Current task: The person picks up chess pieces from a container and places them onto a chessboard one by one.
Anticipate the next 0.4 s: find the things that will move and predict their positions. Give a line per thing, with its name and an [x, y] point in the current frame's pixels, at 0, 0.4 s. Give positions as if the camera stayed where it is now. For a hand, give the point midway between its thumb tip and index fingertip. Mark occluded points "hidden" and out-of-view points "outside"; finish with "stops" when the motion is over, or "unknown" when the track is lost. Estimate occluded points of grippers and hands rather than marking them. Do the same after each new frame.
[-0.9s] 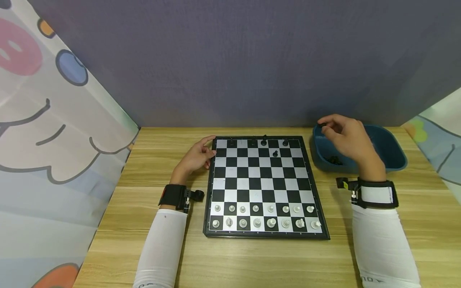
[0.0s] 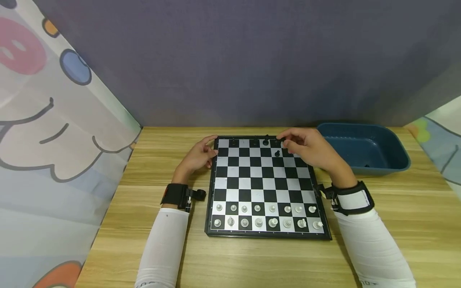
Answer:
black chess piece: [279, 139] [268, 139]
right hand: [282, 140] [269, 139]

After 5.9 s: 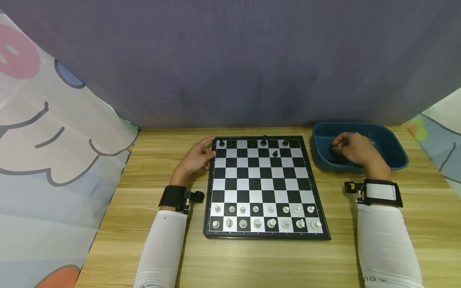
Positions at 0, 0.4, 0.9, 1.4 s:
black chess piece: [334, 147] [332, 143] [327, 137] [322, 134]
right hand: [339, 147] [336, 142] [331, 137] [326, 133]

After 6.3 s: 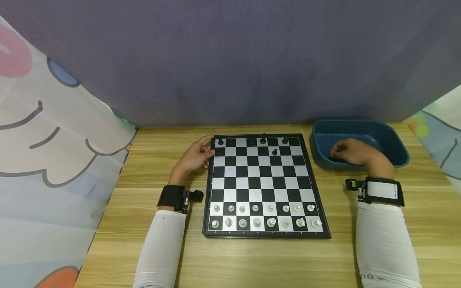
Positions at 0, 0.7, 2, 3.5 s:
black chess piece: hidden [331, 151] [330, 141] [305, 131]
right hand: [337, 156] [336, 149] [334, 139] [309, 130]

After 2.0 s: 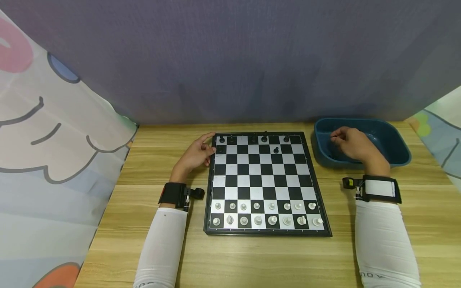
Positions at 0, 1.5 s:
black chess piece: [332, 140] [307, 130]
right hand: [336, 137] [311, 128]

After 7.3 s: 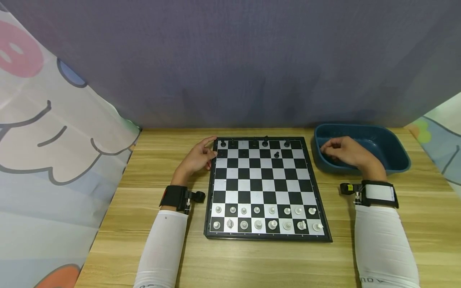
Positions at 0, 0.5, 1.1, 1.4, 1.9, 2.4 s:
black chess piece: [324, 151] [325, 148] [325, 136] [315, 132] [302, 129] [283, 135]
right hand: [326, 149] [328, 147] [329, 131] [321, 129] [309, 126] [288, 132]

